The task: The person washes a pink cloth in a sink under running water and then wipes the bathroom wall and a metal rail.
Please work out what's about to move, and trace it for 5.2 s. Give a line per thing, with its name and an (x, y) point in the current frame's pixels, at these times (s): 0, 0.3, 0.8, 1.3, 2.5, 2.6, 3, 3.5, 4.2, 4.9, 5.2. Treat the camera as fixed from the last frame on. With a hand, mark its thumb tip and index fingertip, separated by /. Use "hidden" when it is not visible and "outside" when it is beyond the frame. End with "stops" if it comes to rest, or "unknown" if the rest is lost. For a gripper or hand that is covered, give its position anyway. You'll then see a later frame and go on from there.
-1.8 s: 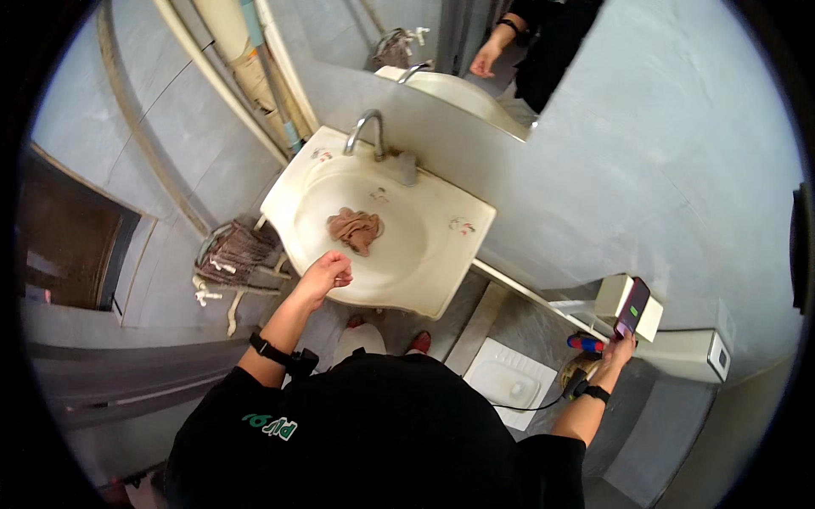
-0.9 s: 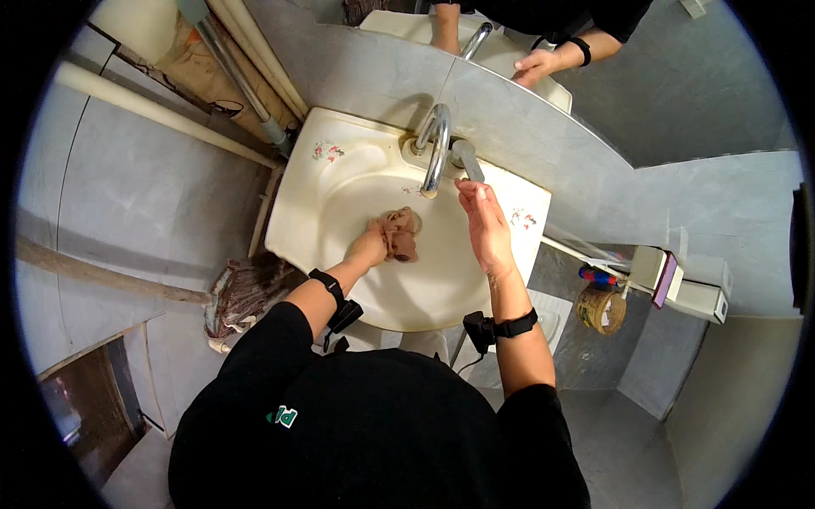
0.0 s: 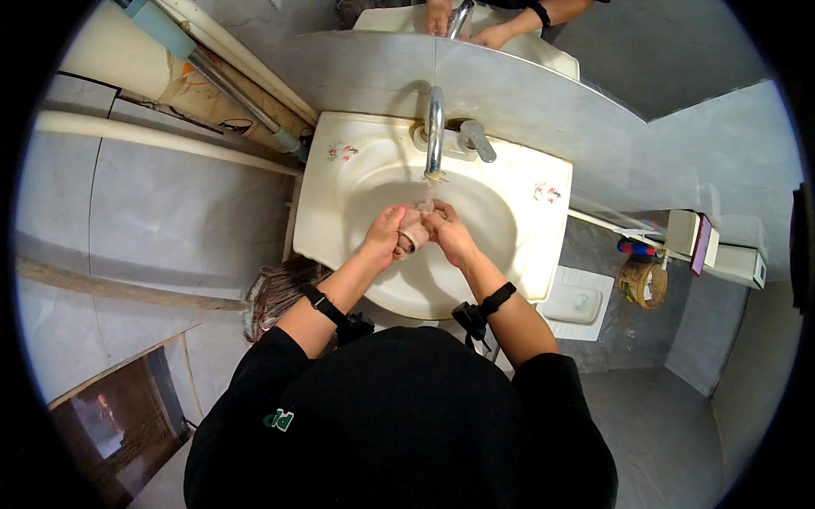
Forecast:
pink cloth: (413, 229) (422, 198) (429, 231) (417, 221) (421, 232) (422, 226) (417, 222) (415, 225) (445, 220) (430, 219) (425, 209)
left hand: (404, 209)/(410, 210) (398, 192)/(421, 200) (428, 203)/(443, 209) (406, 194)/(426, 201) (429, 221)/(441, 224) (439, 236)/(443, 238) (442, 246)/(438, 244) (436, 242)/(433, 220) (419, 195)/(420, 201) (414, 193)/(413, 195) (375, 187)/(373, 189)
right hand: (428, 212)/(428, 208) (398, 219)/(404, 217) (428, 207)/(438, 205) (416, 213)/(420, 204) (422, 200)/(424, 196) (409, 217)/(412, 201) (408, 210)/(405, 193) (419, 206)/(424, 203) (464, 230)/(467, 213) (455, 219)/(453, 210) (459, 208)/(459, 212)

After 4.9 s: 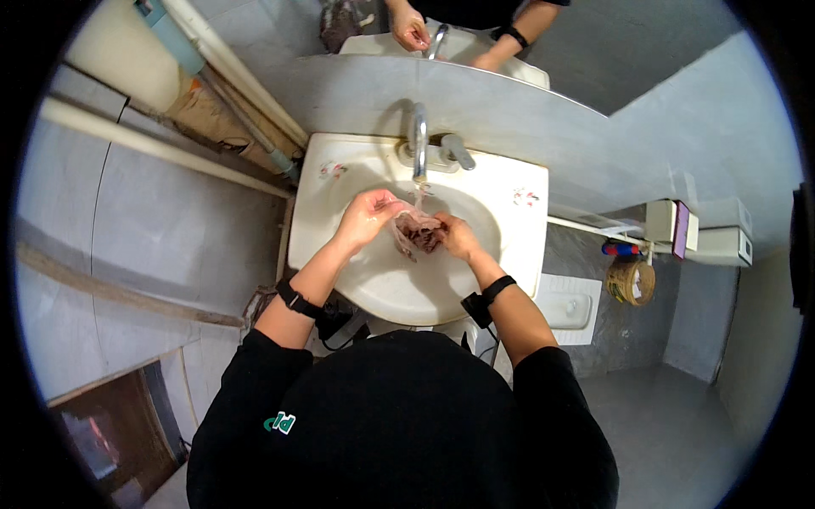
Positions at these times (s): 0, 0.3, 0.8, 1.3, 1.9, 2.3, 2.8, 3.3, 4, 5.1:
pink cloth: (416, 232) (411, 222) (397, 228) (415, 237) (413, 233) (417, 227) (414, 231) (405, 235) (406, 231) (407, 222)
left hand: (400, 206)/(399, 208) (363, 203)/(362, 206) (378, 213)/(380, 207) (402, 222)/(412, 209) (405, 213)/(418, 220) (411, 219)/(422, 226) (402, 213)/(405, 211) (405, 204)/(419, 213) (428, 251)/(429, 244) (410, 217)/(417, 226)
right hand: (440, 231)/(437, 223) (443, 219)/(443, 224) (439, 249)/(431, 246) (435, 237)/(435, 214) (408, 224)/(411, 217) (406, 225)/(414, 216) (413, 239)/(414, 222) (408, 254)/(412, 246) (391, 218)/(389, 207) (415, 252)/(412, 238)

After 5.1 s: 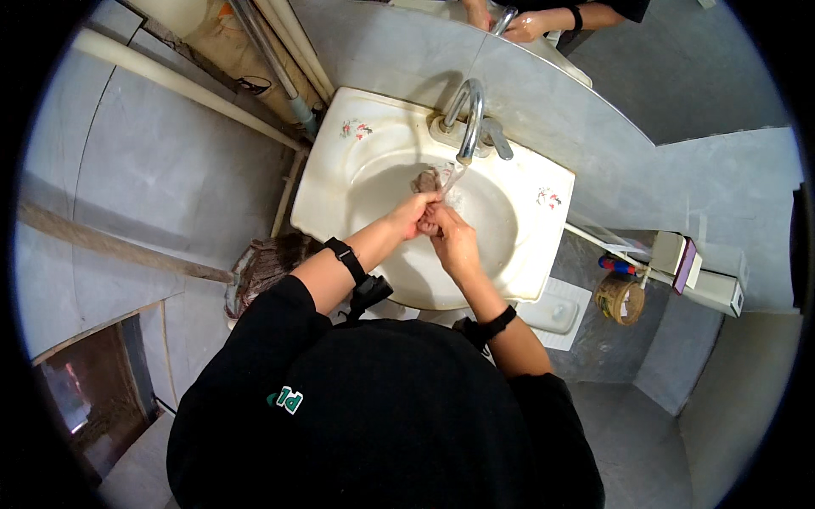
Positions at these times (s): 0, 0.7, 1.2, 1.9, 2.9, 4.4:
pink cloth: (429, 197) (435, 216) (438, 210) (442, 218) (426, 207) (434, 201)
left hand: (432, 193)/(438, 204) (456, 231)/(459, 229) (445, 234)/(438, 217) (440, 209)/(442, 189) (430, 188)/(441, 197) (452, 233)/(457, 227)
right hand: (433, 231)/(433, 215) (422, 203)/(419, 168) (436, 191)/(435, 188) (456, 214)/(453, 207) (431, 199)/(435, 205) (424, 206)/(417, 163)

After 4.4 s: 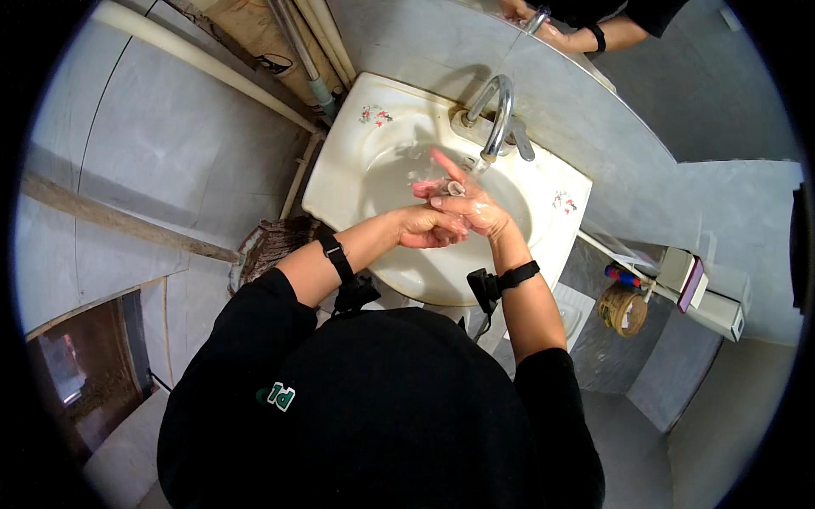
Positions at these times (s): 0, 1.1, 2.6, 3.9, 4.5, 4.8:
pink cloth: (450, 195) (449, 206) (451, 220) (436, 189) (459, 220) (443, 206)
left hand: (466, 228)/(471, 223) (450, 190)/(445, 186) (452, 201)/(452, 191) (437, 169)/(449, 187) (472, 205)/(481, 211) (459, 229)/(462, 227)
right hand: (440, 199)/(436, 155) (470, 212)/(468, 203) (465, 191)/(460, 195) (436, 199)/(441, 193) (458, 182)/(455, 165) (433, 184)/(433, 159)

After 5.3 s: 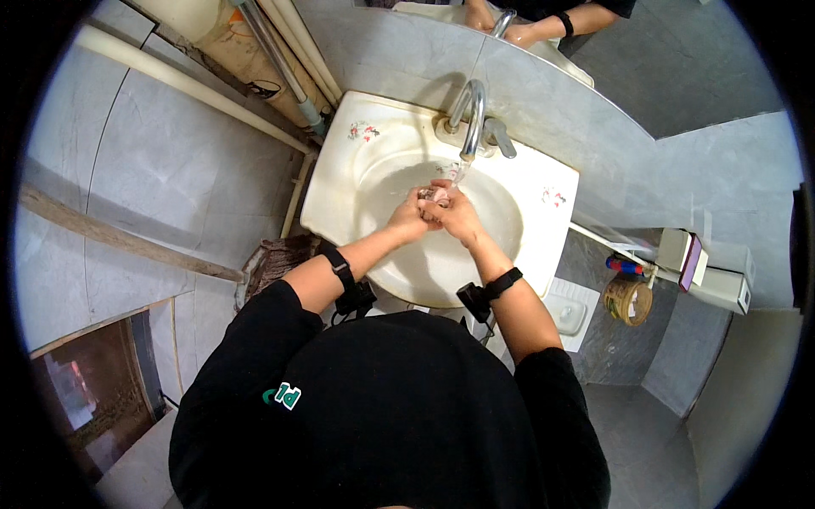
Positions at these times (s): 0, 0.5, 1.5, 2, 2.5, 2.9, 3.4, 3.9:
pink cloth: (434, 201) (439, 199) (428, 188) (422, 189) (427, 195) (437, 201) (438, 200) (428, 198)
left hand: (439, 219)/(428, 194) (436, 175)/(452, 189) (445, 223)/(446, 223) (428, 207)/(423, 196) (418, 171)/(422, 172) (428, 164)/(433, 168) (436, 185)/(435, 170) (430, 172)/(445, 189)
right hand: (433, 193)/(437, 192) (436, 221)/(438, 202) (421, 182)/(418, 158) (428, 191)/(437, 175) (436, 212)/(446, 195) (447, 222)/(451, 202) (441, 206)/(452, 174) (421, 206)/(432, 204)

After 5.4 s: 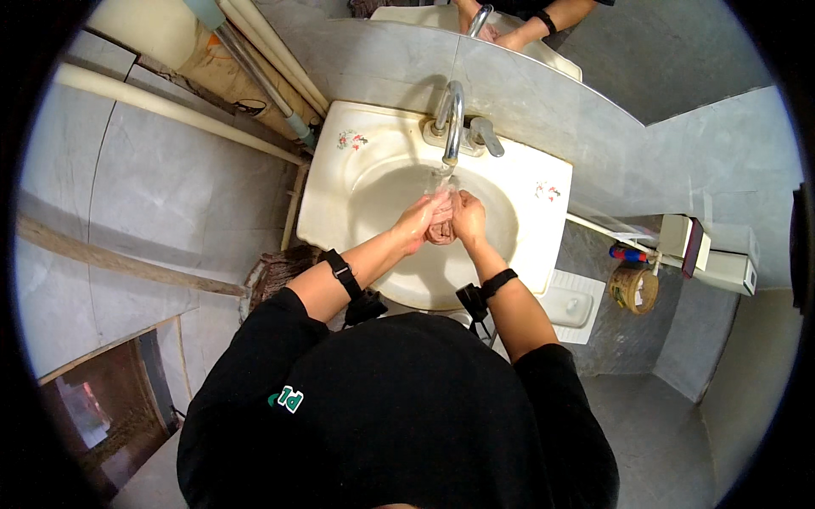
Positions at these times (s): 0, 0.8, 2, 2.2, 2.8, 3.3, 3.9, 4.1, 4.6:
pink cloth: (442, 224) (437, 218) (421, 222) (428, 206) (440, 226) (428, 214) (429, 206) (435, 219) (427, 204)
left hand: (434, 188)/(445, 193) (433, 191)/(445, 197) (420, 183)/(438, 204) (423, 186)/(437, 193) (438, 196)/(447, 201) (423, 178)/(442, 188) (423, 175)/(441, 186) (431, 178)/(436, 193) (424, 180)/(440, 196)
right hand: (454, 191)/(454, 200) (441, 197)/(445, 203) (423, 196)/(428, 195) (429, 199)/(437, 197) (446, 194)/(450, 198) (446, 194)/(447, 183) (422, 197)/(439, 190) (445, 190)/(437, 197) (468, 184)/(482, 166)

